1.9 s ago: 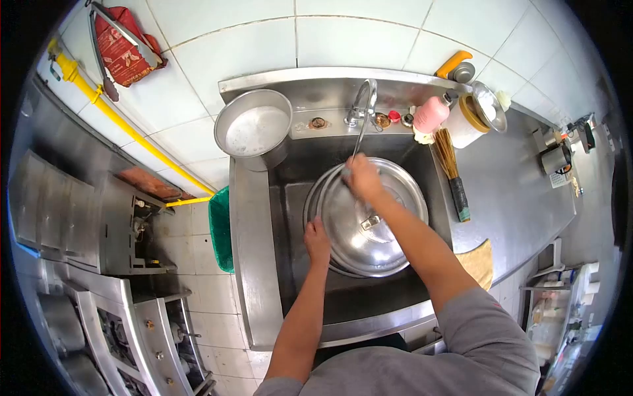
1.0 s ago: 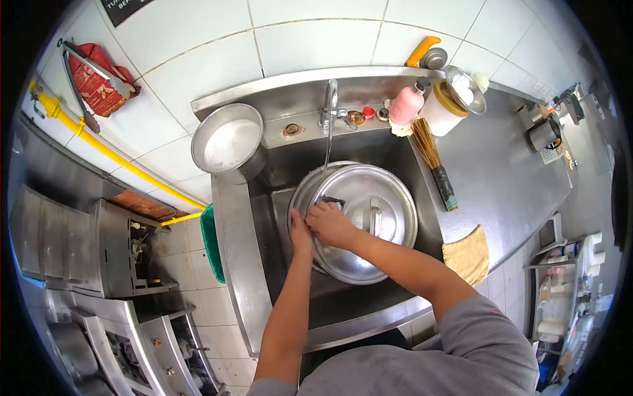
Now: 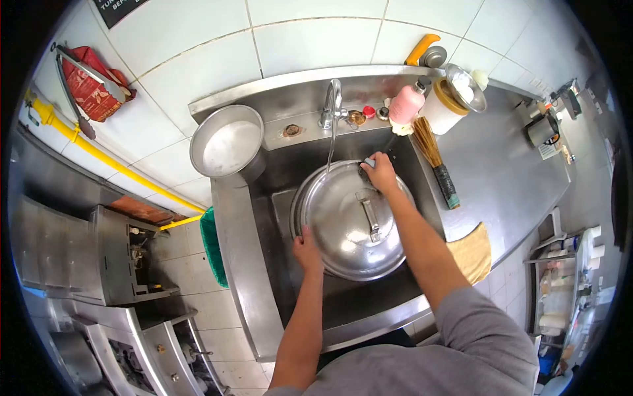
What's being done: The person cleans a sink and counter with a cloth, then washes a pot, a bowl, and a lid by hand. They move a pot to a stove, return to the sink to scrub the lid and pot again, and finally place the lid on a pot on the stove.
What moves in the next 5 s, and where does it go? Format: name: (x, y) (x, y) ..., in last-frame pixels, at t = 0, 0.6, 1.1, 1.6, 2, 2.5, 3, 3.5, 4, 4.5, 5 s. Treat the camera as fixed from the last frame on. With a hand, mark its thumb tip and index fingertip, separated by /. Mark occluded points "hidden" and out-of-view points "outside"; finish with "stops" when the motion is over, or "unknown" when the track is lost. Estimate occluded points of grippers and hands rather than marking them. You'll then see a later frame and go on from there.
large steel pot lid: (356, 221) (356, 223) (361, 222) (358, 226) (361, 219) (333, 231) (340, 221) (333, 223) (336, 221) (341, 210) (338, 211)
gray sponge with dark scouring pad: (367, 166) (372, 195) (312, 192) (411, 219) (417, 229) (387, 227) (405, 212) (375, 202) (355, 212) (367, 217) (358, 149)
left hand: (305, 223)/(310, 241) (304, 215)/(299, 225) (310, 210)/(300, 215) (308, 207)/(301, 213) (303, 215)/(298, 223) (286, 246)/(289, 248) (286, 243)/(285, 241) (286, 240)/(288, 237) (288, 235)/(291, 234) (294, 223)/(296, 221) (286, 221)/(288, 219)
right hand: (359, 164)/(368, 157) (373, 195)/(380, 183) (327, 191)/(317, 175) (410, 220)/(423, 212) (415, 234)/(420, 224) (390, 232)/(395, 216) (406, 219)/(410, 203) (377, 206)/(382, 193) (352, 209)/(347, 203) (364, 217)/(363, 208) (355, 146)/(357, 140)

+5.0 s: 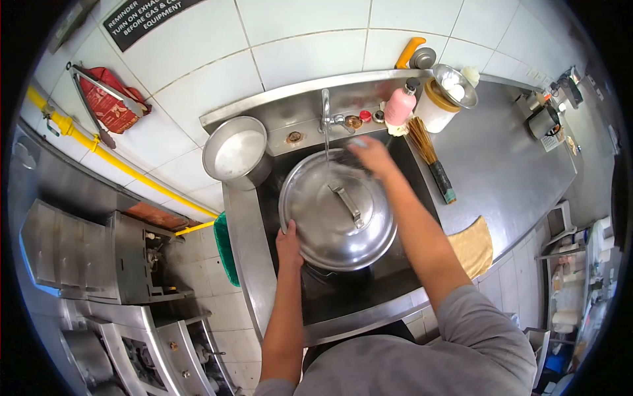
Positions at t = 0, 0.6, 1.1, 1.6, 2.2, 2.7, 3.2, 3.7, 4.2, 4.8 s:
large steel pot lid: (338, 209) (345, 172) (335, 179) (342, 183) (410, 182) (364, 197) (343, 204) (351, 199) (353, 211) (311, 227)
gray sponge with dark scouring pad: (354, 150) (384, 190) (232, 144) (243, 150) stops
left hand: (291, 219)/(293, 218) (289, 178)/(293, 177) (284, 198)/(288, 197) (282, 200)/(292, 197) (341, 128)/(346, 134) (301, 166)/(324, 179) (293, 226)/(286, 194) (291, 223)/(300, 216) (306, 212)/(297, 203) (286, 269)/(275, 254)
right hand: (350, 148)/(353, 143) (390, 174)/(383, 167) (230, 125)/(236, 114) (391, 148)/(393, 147) (469, 186)/(467, 182) (417, 214)/(418, 206) (395, 225)/(403, 204) (413, 178)/(408, 172) (416, 198)/(409, 196) (313, 133)/(315, 145)

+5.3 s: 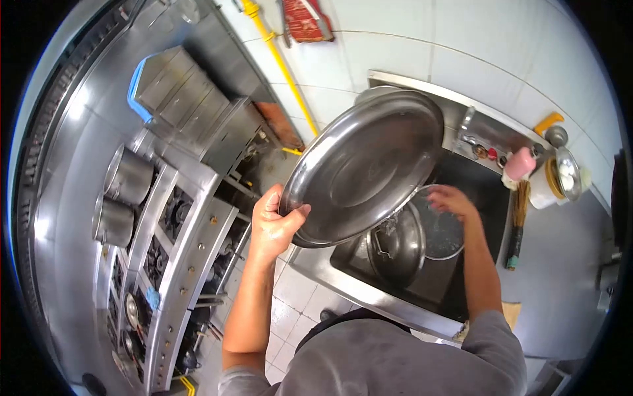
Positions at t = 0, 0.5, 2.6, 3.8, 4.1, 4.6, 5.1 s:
large steel pot lid: (362, 168) (207, 237) (111, 174) stops
left hand: (308, 206)/(294, 207) (182, 263)/(177, 260) (196, 332)/(201, 333) (199, 330)/(204, 331) (192, 320)/(195, 321) (203, 308)/(206, 309) (218, 287)/(221, 287)
right hand: (433, 190)/(428, 188) (210, 192)/(214, 180) (103, 176)/(101, 170) (103, 179)/(103, 168) (106, 181)/(108, 168) (216, 241)/(220, 244) (238, 261)/(243, 255)

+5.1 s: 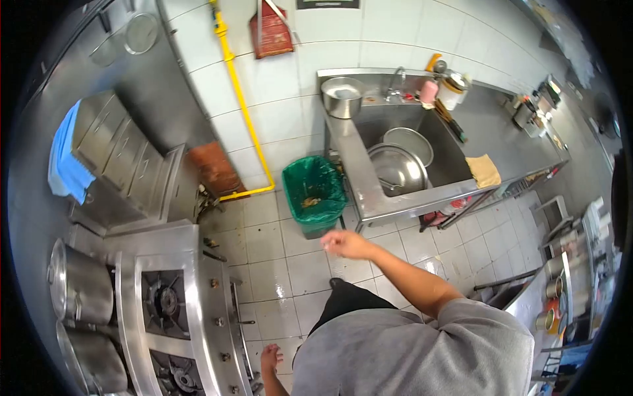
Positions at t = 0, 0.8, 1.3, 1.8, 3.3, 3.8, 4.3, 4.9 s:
large steel pot lid: (396, 170) (395, 170) (403, 154) (402, 158) (404, 155) (404, 151) stops
gray sponge with dark scouring pad: hidden (345, 96) (345, 96) (339, 94) hidden (390, 130) (421, 131) (411, 128)
left hand: (276, 345)/(277, 345) (385, 160)/(376, 162) (382, 163)/(377, 168) (383, 165)/(375, 173) (375, 171)/(373, 168) (377, 153)/(375, 162) (378, 155)/(376, 163) (377, 142)/(372, 149)
right hand: (326, 247)/(322, 241) (405, 153)/(407, 152) (429, 139)/(431, 136) (338, 98)/(335, 86) (377, 151)/(374, 146) (384, 127)/(388, 121) (417, 131)/(422, 128) (408, 127)/(410, 121)

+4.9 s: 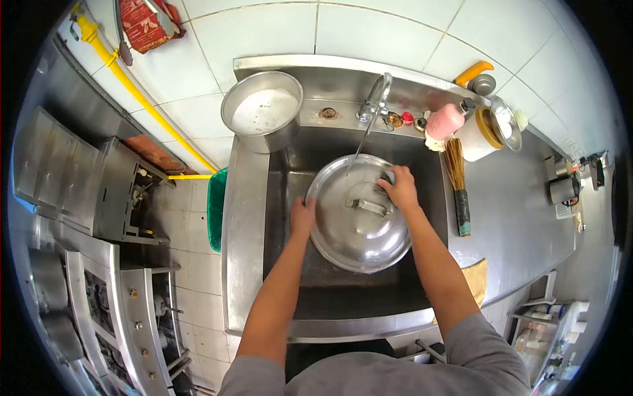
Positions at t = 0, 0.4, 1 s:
gray sponge with dark scouring pad: (388, 177) (348, 161) (349, 191)
left hand: (314, 195)/(307, 201) (311, 202)/(304, 210) (314, 207)/(308, 214)
right hand: (380, 180)/(389, 168) (348, 170)/(352, 161) (349, 191)/(353, 177)

